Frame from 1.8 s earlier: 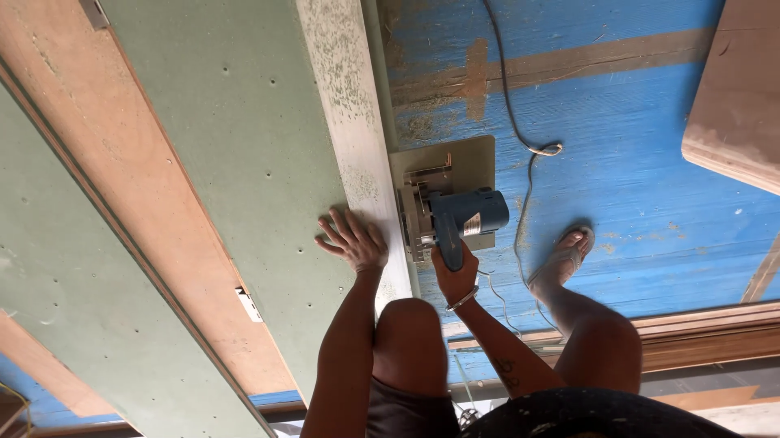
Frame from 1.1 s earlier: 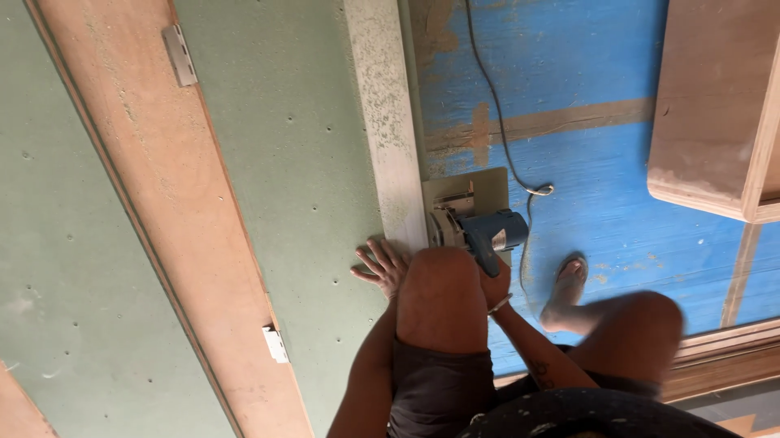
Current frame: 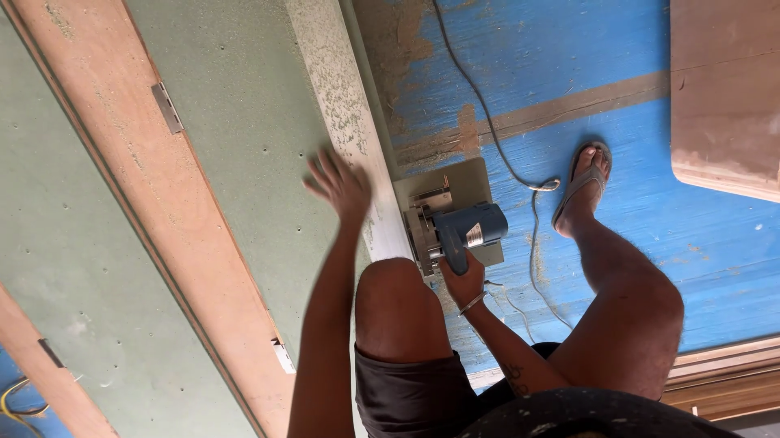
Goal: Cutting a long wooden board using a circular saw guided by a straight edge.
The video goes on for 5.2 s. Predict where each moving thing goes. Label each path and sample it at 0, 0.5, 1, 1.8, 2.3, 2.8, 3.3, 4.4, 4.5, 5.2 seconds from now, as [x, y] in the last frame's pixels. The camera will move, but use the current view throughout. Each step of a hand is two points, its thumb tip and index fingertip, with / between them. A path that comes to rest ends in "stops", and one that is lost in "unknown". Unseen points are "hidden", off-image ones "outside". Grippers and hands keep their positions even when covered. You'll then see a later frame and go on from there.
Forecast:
blue circular saw: [455, 226] [455, 218] [454, 210] [450, 199] [447, 193] [444, 187] [444, 180] [442, 170] [441, 170] [442, 161]
left hand: [355, 164]/[325, 148] [343, 125]/[318, 111] [343, 127]/[317, 113] [343, 127]/[316, 112] [342, 128]/[314, 113] [342, 127]/[315, 113] [343, 128]/[315, 114] stops
right hand: [440, 258]/[446, 259] [440, 251]/[445, 251] [439, 244]/[444, 242] [436, 234]/[439, 231] [434, 228]/[437, 226] [433, 222]/[435, 221] [432, 216]/[435, 215] [429, 205]/[432, 207] [429, 204]/[431, 206] [429, 195]/[431, 197]

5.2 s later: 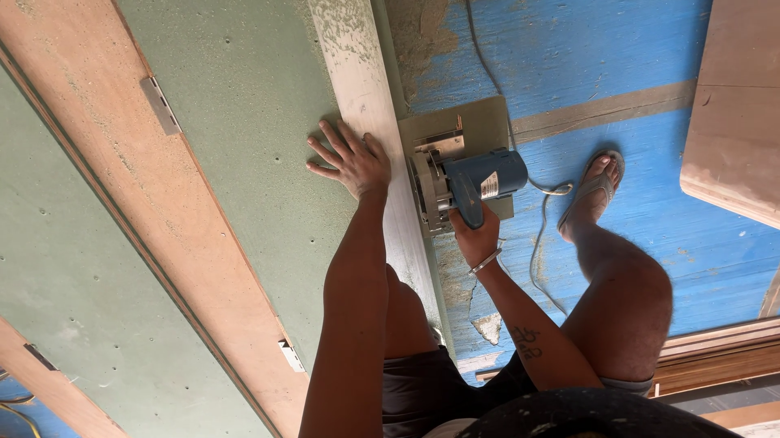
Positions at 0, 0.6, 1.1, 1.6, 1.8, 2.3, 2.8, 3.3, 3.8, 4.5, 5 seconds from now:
blue circular saw: [468, 176] [463, 170] [463, 162] [461, 157] [461, 152] [461, 145] [460, 135] [459, 125] [456, 112] [449, 100] [444, 86]
right hand: [452, 211]/[454, 213] [450, 202]/[452, 208] [448, 195]/[452, 202] [447, 189]/[449, 194] [445, 186]/[449, 192] [444, 177]/[447, 183] [443, 169]/[446, 175] [440, 160]/[444, 166] [438, 148]/[440, 151] [434, 134]/[437, 137] [428, 120]/[433, 124]

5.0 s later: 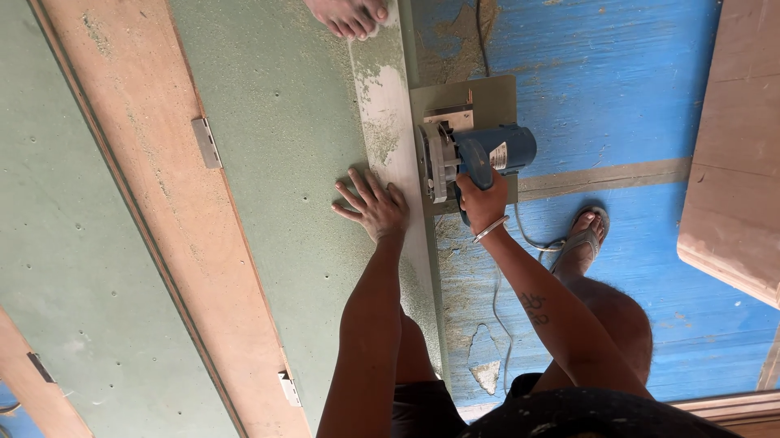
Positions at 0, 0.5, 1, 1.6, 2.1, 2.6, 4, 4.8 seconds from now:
blue circular saw: [478, 148] [476, 139] [472, 133] [467, 119] [461, 111] [459, 99] [520, 290] [507, 310]
left hand: [390, 187]/[363, 170] [390, 184]/[364, 168] [388, 186]/[362, 171] [388, 187]/[362, 170] [386, 188]/[360, 171] [387, 185]/[361, 168] [405, 186]/[378, 168] [409, 193]/[384, 175]
right hand: [459, 176]/[463, 181] [460, 164]/[465, 168] [459, 156]/[463, 162] [459, 141]/[461, 145] [459, 129]/[461, 132] [460, 114]/[464, 117] [516, 315]/[517, 313] [489, 341]/[491, 342]

